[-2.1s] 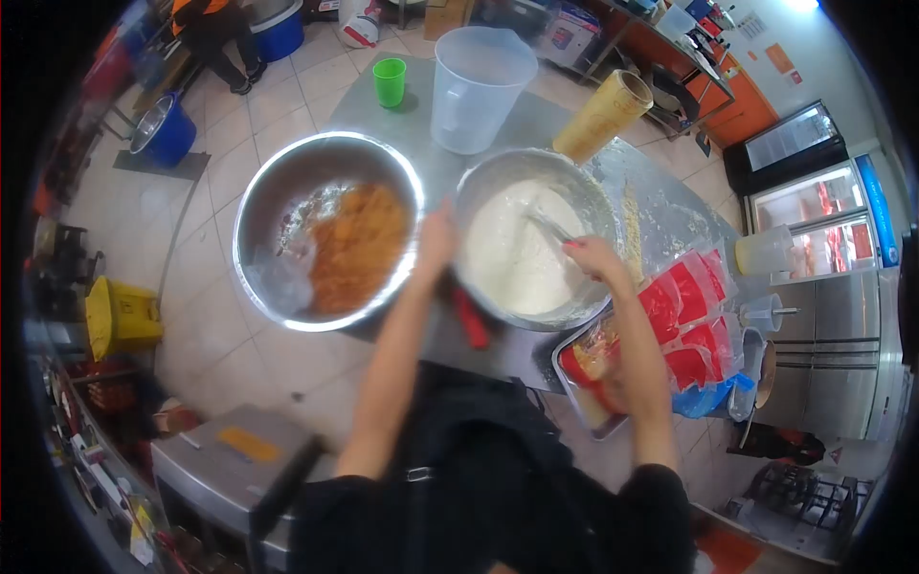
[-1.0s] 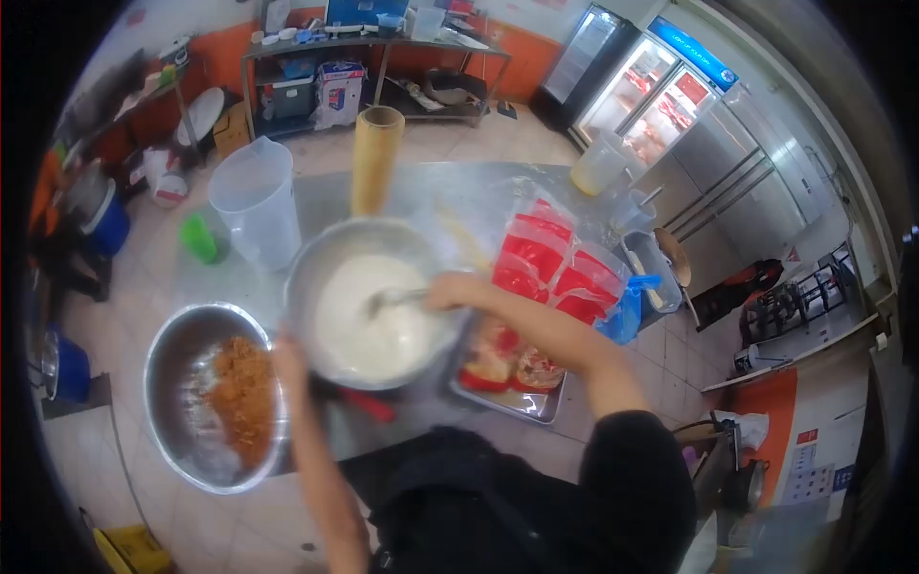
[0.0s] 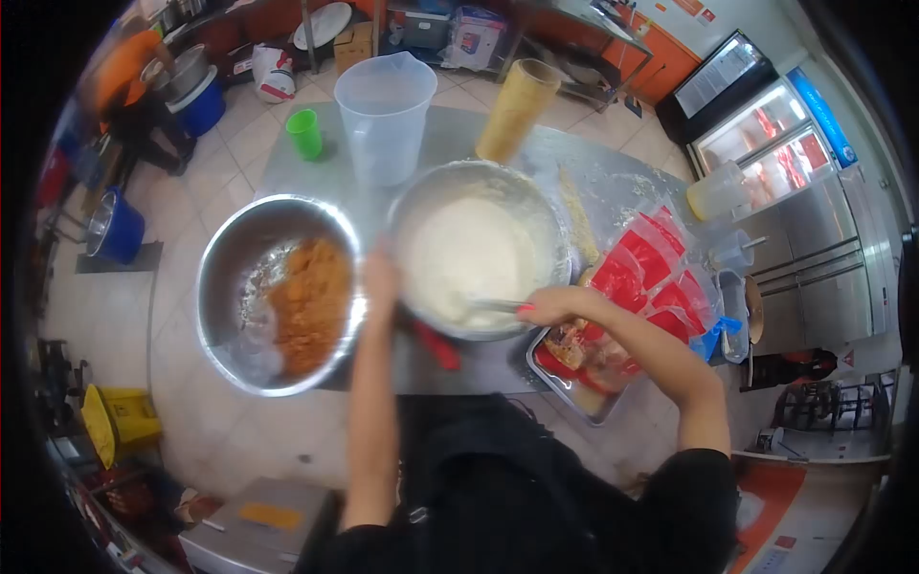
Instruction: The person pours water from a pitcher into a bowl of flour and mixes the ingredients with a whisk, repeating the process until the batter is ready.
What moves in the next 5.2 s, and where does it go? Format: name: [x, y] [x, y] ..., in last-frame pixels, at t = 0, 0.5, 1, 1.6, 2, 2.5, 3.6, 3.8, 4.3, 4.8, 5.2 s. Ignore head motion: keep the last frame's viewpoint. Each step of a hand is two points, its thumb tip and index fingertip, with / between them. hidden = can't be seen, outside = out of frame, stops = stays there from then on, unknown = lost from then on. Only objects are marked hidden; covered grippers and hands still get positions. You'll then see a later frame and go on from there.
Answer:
metal whisk with red handle: [495, 306] [469, 270] [503, 253] [536, 284] [529, 288] [537, 276] [500, 234] [491, 282] [484, 299] [453, 206] [557, 252]
steel bowl of white batter: [478, 251] [477, 250] [479, 250] [474, 251] [474, 251] [476, 252] [477, 251] [476, 250] [478, 250] [462, 244] [456, 242]
right hand: [523, 307]/[544, 315] [497, 281]/[512, 294] [520, 264]/[534, 277] [552, 280]/[569, 277] [546, 285]/[567, 285] [552, 272]/[567, 268] [517, 244]/[537, 255] [519, 277]/[543, 284] [511, 299]/[535, 301] [480, 216]/[491, 214] [571, 247]/[591, 241]

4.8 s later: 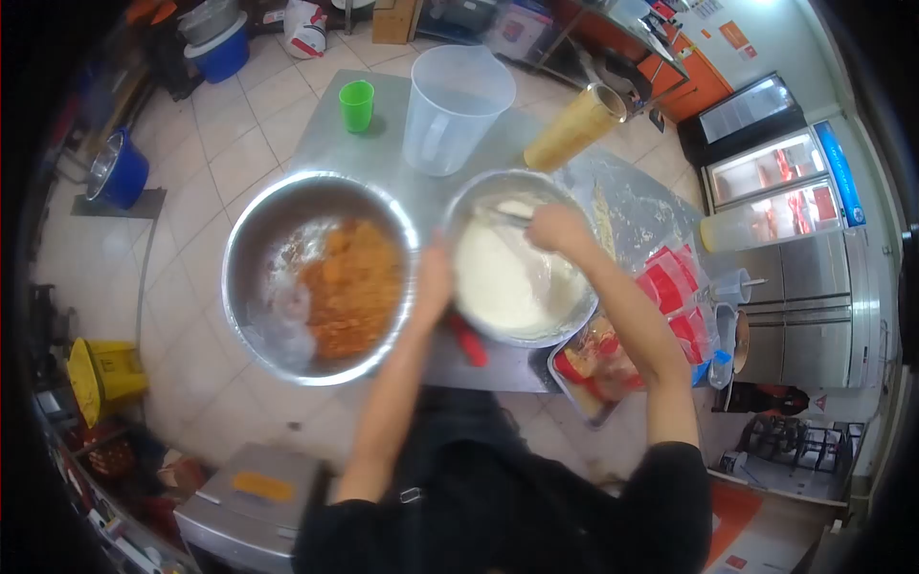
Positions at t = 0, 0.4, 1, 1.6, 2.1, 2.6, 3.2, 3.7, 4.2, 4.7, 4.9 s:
metal whisk with red handle: [514, 218] [597, 276] [594, 291] [592, 303] [556, 320] [512, 306] [518, 304] [498, 263] [530, 232] [579, 274] [531, 229]
right hand: [539, 234]/[548, 233] [612, 276]/[627, 272] [603, 304]/[614, 297] [602, 315]/[608, 311] [583, 317]/[593, 316] [540, 317]/[548, 320] [544, 309]/[554, 311] [526, 281]/[533, 287] [543, 261]/[548, 261] [593, 284]/[605, 286] [544, 250]/[549, 255]

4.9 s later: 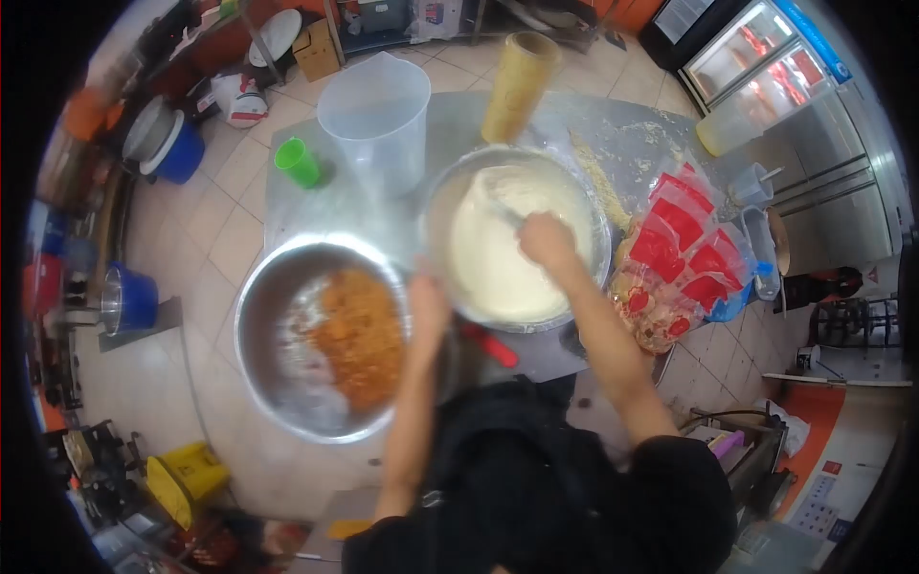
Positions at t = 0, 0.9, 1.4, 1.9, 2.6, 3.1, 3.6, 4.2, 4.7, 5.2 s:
metal whisk with red handle: [507, 215] [490, 257] [529, 188] [559, 175] [500, 218] [562, 188] [588, 266] [580, 275] [503, 300] [527, 228]
right hand: [528, 232]/[537, 234] [529, 263]/[534, 262] [554, 210]/[560, 207] [590, 192]/[596, 188] [538, 232]/[547, 232] [588, 207]/[599, 208] [611, 266]/[620, 258] [608, 276]/[621, 268] [530, 313]/[543, 311] [535, 255]/[543, 255]

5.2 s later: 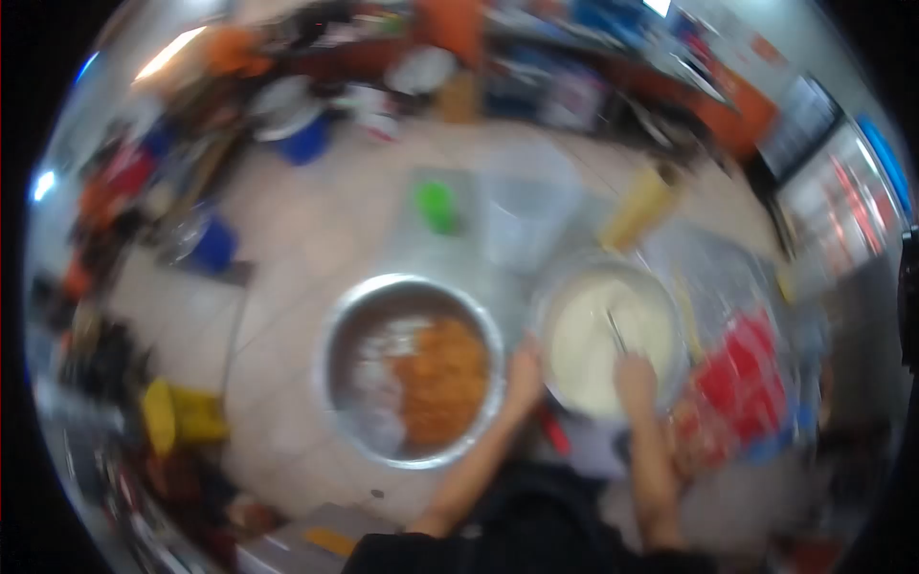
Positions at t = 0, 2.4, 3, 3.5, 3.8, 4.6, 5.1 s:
metal whisk with red handle: [617, 336] hidden [638, 377] [644, 371] [617, 330] [633, 354] [659, 345]
left hand: [537, 347]/[529, 332] [540, 334]/[557, 340] [545, 356]/[535, 329] stops
right hand: [618, 361]/[623, 363] [673, 366]/[671, 361] [654, 395]/[669, 395] [655, 379]/[672, 381] [621, 344]/[633, 350] [643, 365]/[656, 367] [668, 357]/[680, 361]

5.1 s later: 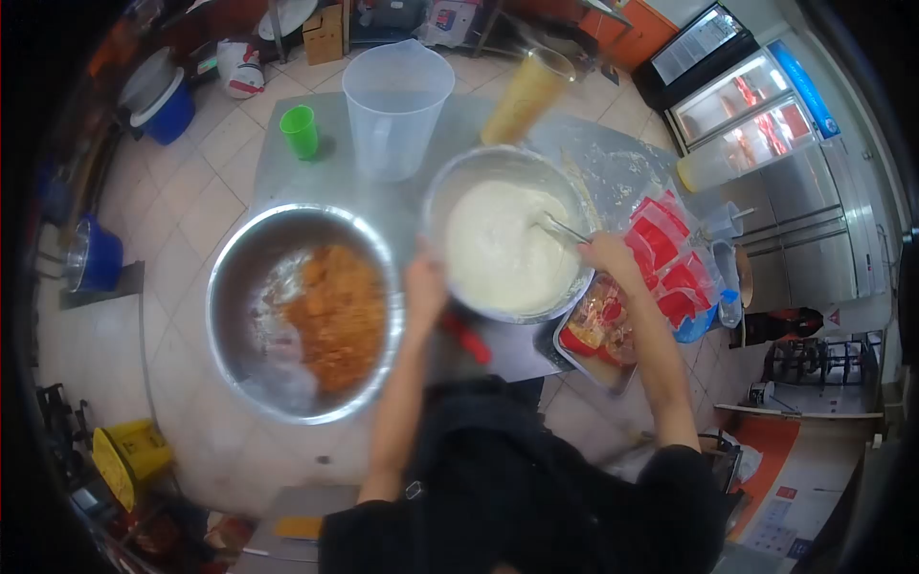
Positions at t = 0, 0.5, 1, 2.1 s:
metal whisk with red handle: [566, 232] [562, 233] [548, 266] [525, 257]
right hand: [579, 243]/[592, 246] [573, 245]/[588, 244] [568, 281]/[575, 279] [542, 273]/[549, 272]

